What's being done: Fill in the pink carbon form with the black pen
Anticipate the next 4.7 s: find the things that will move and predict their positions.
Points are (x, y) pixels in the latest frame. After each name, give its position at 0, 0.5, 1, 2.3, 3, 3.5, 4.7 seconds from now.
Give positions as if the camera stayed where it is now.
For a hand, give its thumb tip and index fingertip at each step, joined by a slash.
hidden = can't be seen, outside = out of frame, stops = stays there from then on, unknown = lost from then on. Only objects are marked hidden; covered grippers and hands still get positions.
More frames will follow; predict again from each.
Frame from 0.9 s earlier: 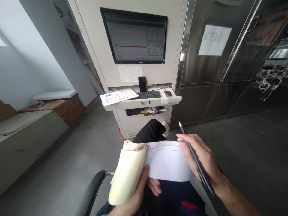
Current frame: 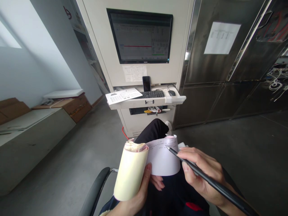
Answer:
pink and yellow carbon form pad: (148, 161) (149, 161) (148, 160) (148, 148) (149, 148) (148, 148) (152, 150)
black pen: (209, 181) (209, 180) (216, 178) (208, 139) (212, 141) stops
right hand: (187, 163)/(179, 159) (187, 163)/(179, 159) (192, 161)/(185, 155) (190, 133)/(187, 132) (193, 132)/(189, 131) stops

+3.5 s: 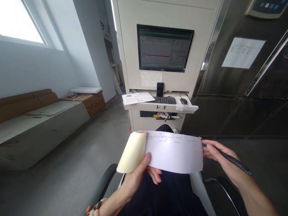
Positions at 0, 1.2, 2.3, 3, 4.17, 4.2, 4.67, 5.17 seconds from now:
pink and yellow carbon form pad: (159, 152) (163, 154) (165, 151) (163, 148) (161, 146) stops
left hand: (151, 154)/(160, 172) (150, 155)/(162, 176) (152, 151)/(148, 144) (150, 150)/(149, 143) (149, 151)/(149, 143) (149, 151)/(149, 143) (150, 152)/(150, 144) (151, 153)/(151, 144)
right hand: (207, 144)/(201, 142) (206, 146)/(202, 142) (210, 146)/(206, 145) (210, 147)/(207, 147) (206, 149)/(201, 147) stops

